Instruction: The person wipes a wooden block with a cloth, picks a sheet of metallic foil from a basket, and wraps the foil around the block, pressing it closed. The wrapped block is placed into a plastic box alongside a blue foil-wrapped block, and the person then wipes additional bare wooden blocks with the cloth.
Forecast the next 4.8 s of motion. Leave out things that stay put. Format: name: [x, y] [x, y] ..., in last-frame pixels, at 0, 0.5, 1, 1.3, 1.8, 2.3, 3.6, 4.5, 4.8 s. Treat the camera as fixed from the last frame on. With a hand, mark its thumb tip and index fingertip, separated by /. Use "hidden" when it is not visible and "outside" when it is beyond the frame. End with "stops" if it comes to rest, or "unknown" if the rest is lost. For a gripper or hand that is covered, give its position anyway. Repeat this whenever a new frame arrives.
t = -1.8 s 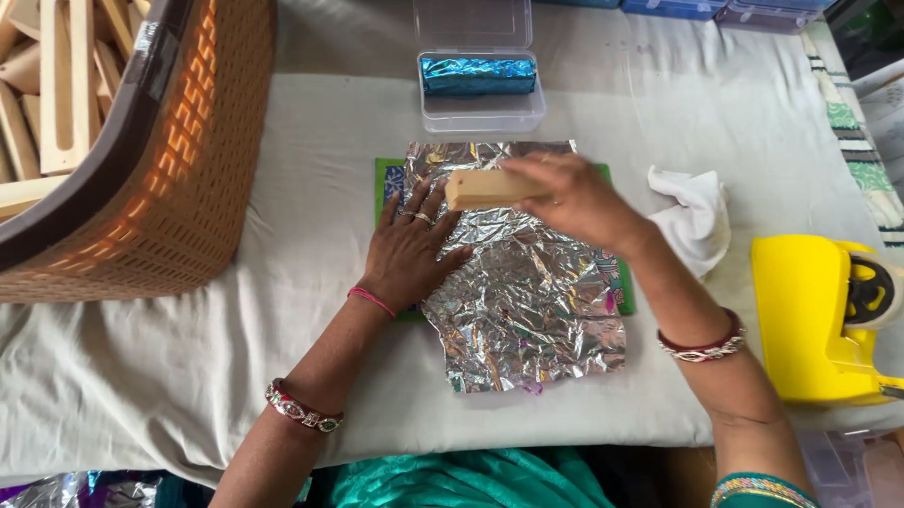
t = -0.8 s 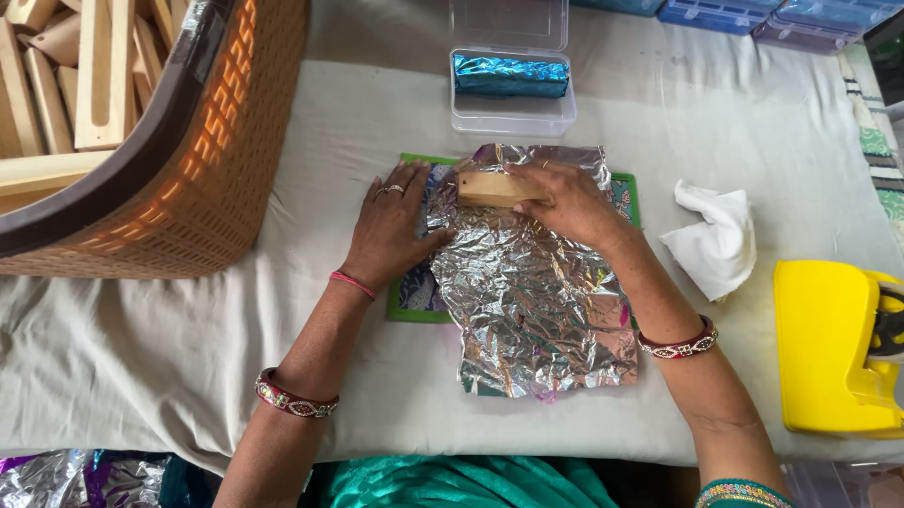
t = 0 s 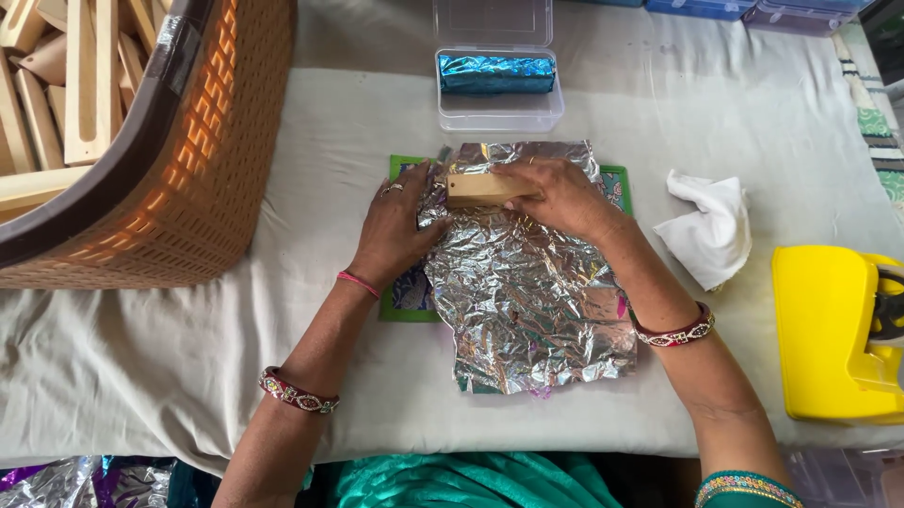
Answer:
wooden block: [499, 189] [506, 189] [506, 189] [506, 189] [506, 189] [521, 188] [513, 207] hidden hidden
purple and silver foil sheet: [527, 268] [527, 269] [525, 269] [522, 269] [524, 281] [530, 283] [527, 282] [512, 287] [515, 288]
left hand: [450, 222]/[423, 159] [442, 204]/[416, 149] [451, 172]/[423, 137] [428, 166]/[427, 163] [443, 188]/[437, 150] [493, 204]/[506, 155] [501, 244]/[492, 206] [406, 196]/[398, 206] [451, 213]/[436, 175]
right hand: [505, 208]/[492, 168] [529, 183]/[530, 139] [566, 158]/[572, 127] [580, 157]/[579, 150] [591, 181]/[589, 174] [590, 184]/[588, 176] [541, 202]/[537, 175] [539, 231]/[544, 192] [539, 231]/[544, 193]

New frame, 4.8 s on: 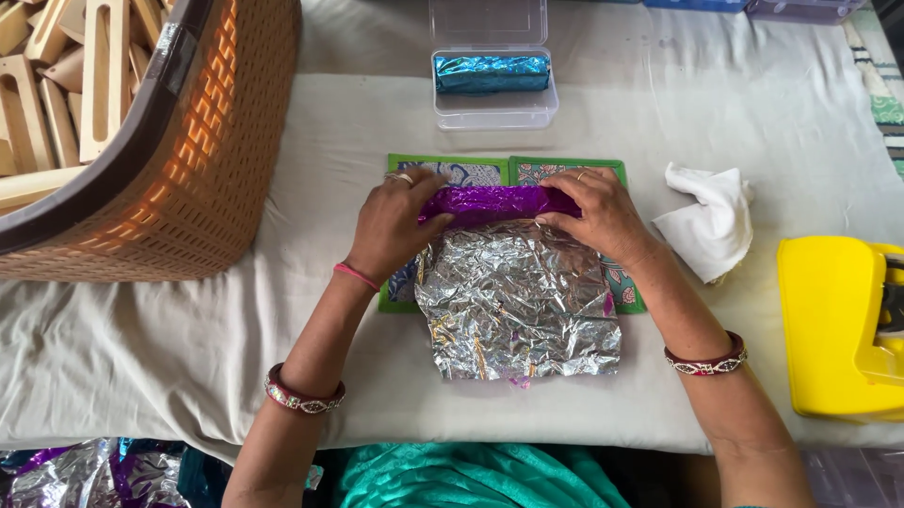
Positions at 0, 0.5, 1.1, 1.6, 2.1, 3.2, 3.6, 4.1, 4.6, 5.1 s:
purple and silver foil sheet: [516, 279] [517, 281] [524, 280] [521, 277] [521, 271] [516, 262] [511, 262] [518, 266] [520, 260] [515, 254]
left hand: [447, 205]/[432, 168] [425, 194]/[425, 163] [464, 222]/[471, 188] [460, 219]/[467, 185] [480, 219]/[473, 180] [429, 218]/[434, 165] [404, 196]/[416, 166] [474, 211]/[463, 191] [474, 222]/[460, 193] [450, 220]/[449, 182]
right hand: [539, 223]/[543, 184] [538, 224]/[545, 187] [581, 220]/[575, 174] [546, 222]/[546, 184] [546, 216]/[548, 183] [543, 222]/[547, 183] stops

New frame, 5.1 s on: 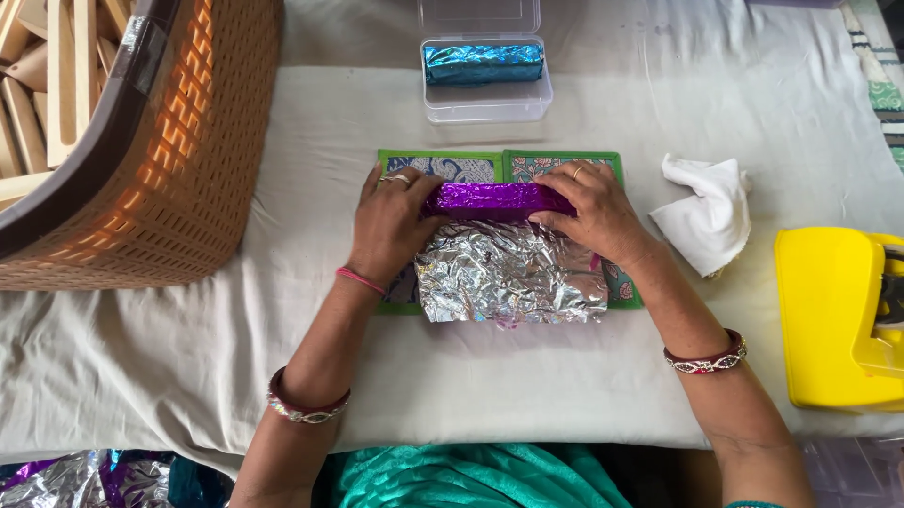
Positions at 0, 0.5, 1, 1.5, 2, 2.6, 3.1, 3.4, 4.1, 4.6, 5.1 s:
purple and silver foil sheet: [508, 251] [512, 249] [514, 249] [502, 233] [511, 233] [511, 229] [501, 218] [501, 218] [483, 213] [495, 218] [485, 215]
left hand: [441, 218]/[440, 180] [450, 195]/[440, 163] [473, 227]/[465, 194] [415, 210]/[414, 184] [475, 211]/[472, 177] [469, 227]/[467, 186] [467, 213]/[462, 180] [465, 225]/[462, 200] [355, 184]/[357, 148] [456, 226]/[453, 201] [433, 235]/[432, 182]
right hand: [533, 223]/[539, 180] [530, 220]/[537, 178] [535, 218]/[541, 174] [535, 219]/[541, 179] [536, 218]/[541, 182] [532, 226]/[537, 186] [525, 226]/[533, 186] [526, 221]/[539, 195] [527, 226]/[534, 194] [520, 235]/[538, 200] [522, 243]/[529, 200]

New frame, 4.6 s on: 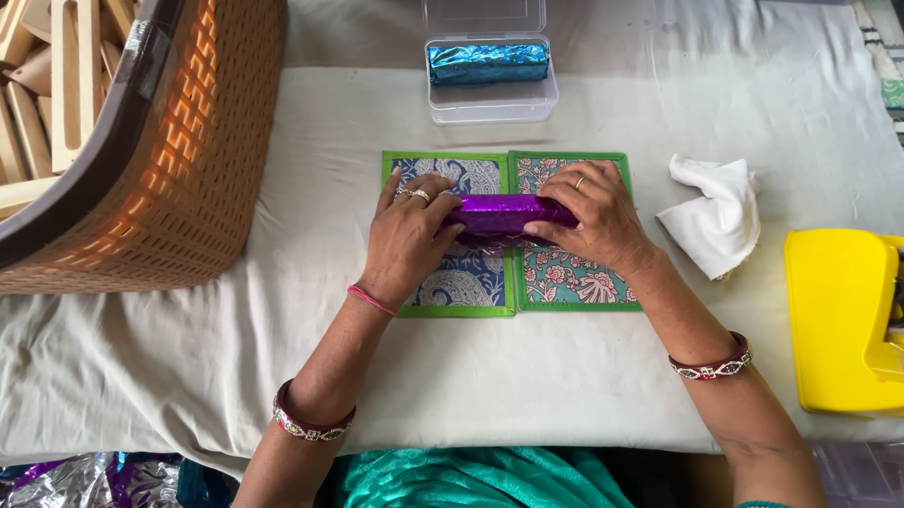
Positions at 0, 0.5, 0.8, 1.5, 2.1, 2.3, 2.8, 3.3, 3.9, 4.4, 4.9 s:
purple and silver foil sheet: [500, 219] [490, 216] [510, 216] [516, 218] [504, 216] [505, 214] [507, 212] [503, 217] [505, 208] [505, 211] [519, 141]
left hand: [461, 227]/[458, 201] [437, 235]/[436, 183] [503, 260]/[498, 193] [490, 235]/[490, 186] [430, 211]/[428, 204] [422, 213]/[424, 208] [429, 234]/[432, 225] [442, 226]/[435, 229] [431, 218]/[441, 206] [444, 222]/[440, 210] [455, 166]/[445, 145]
right hand: [525, 236]/[544, 201] [527, 244]/[534, 201] [533, 242]/[543, 179] [577, 218]/[566, 187] [571, 218]/[573, 196] [571, 218]/[577, 196] [574, 213]/[580, 203] [560, 238]/[570, 205] [560, 232]/[574, 184] [558, 242]/[575, 202] [565, 182]/[591, 135]

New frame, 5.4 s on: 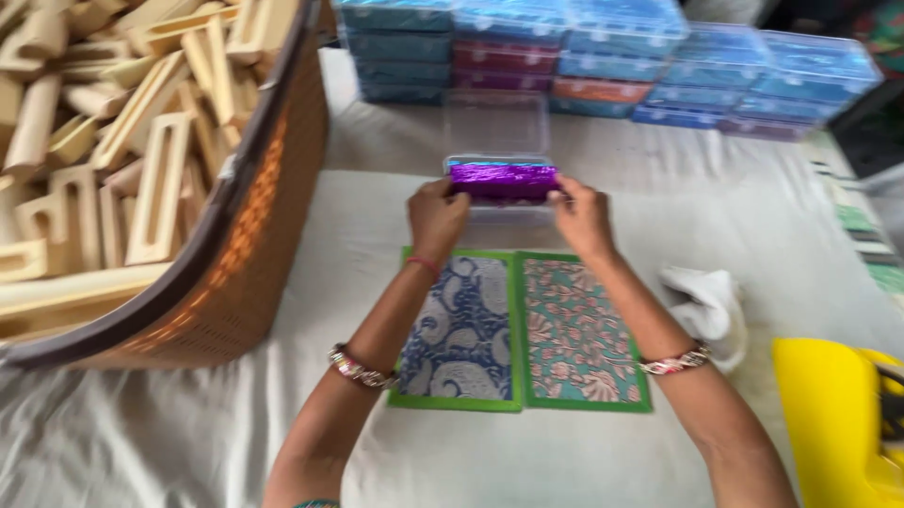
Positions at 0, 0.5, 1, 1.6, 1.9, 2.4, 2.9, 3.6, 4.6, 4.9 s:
purple and silver foil sheet: [503, 182] [509, 192] [510, 193] [523, 199] [518, 192] [525, 192] [509, 185] [535, 198] [542, 199] [542, 204]
clear plastic box with hinged lid: [501, 186] [501, 186] [501, 186] [501, 186] [501, 186] [501, 186] [501, 186] [501, 186] [542, 187] [541, 195]
left hand: [461, 193]/[457, 184] [462, 207]/[460, 198] [476, 228]/[460, 193] [496, 237]/[478, 194] [493, 242]/[479, 194] [492, 242]/[483, 210] [486, 246]/[489, 225] [488, 247]/[494, 219] [510, 208]/[496, 185] [507, 212]/[495, 188]
right hand: [551, 193]/[557, 174] [558, 198]/[558, 183] [557, 199]/[560, 181] [552, 202]/[560, 192] [503, 206]/[489, 164] [502, 205]/[482, 188] [506, 200]/[485, 188] [504, 216]/[499, 195] [580, 209]/[588, 181] [579, 211]/[594, 194]

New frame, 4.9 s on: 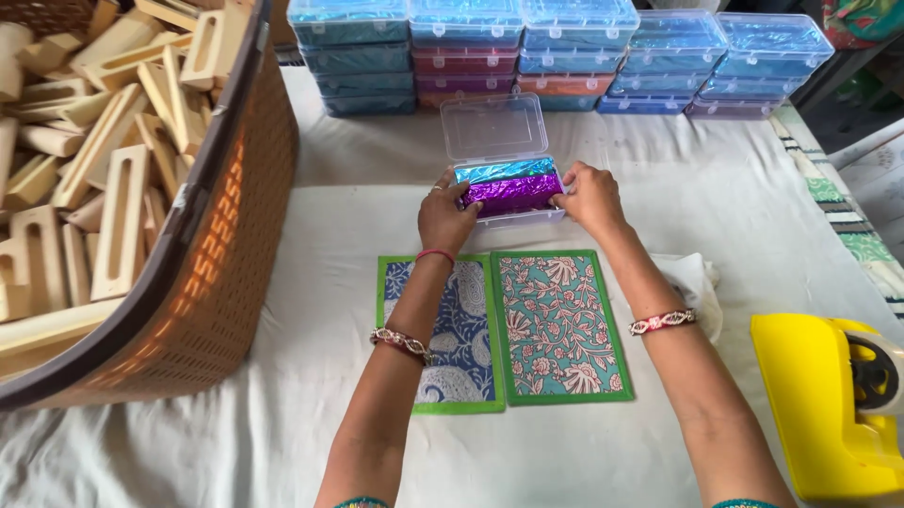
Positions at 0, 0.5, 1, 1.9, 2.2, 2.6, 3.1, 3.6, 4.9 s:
purple and silver foil sheet: [513, 195] [504, 195] [498, 198] [493, 196] stops
clear plastic box with hinged lid: [507, 186] [504, 188] [499, 188] [493, 185] stops
left hand: [478, 205]/[464, 182] [451, 186]/[445, 192] [444, 200]/[434, 192] [439, 200]/[437, 180] [441, 195]/[434, 184] [441, 241]/[417, 206] [452, 306]/[442, 261] stops
right hand: [552, 199]/[565, 182] [549, 203]/[558, 203] [547, 205]/[553, 209] [540, 204]/[543, 213] [546, 195]/[547, 211] [568, 189]/[559, 201] [564, 191]/[561, 200] [551, 194]/[550, 206] [546, 202]/[550, 214]

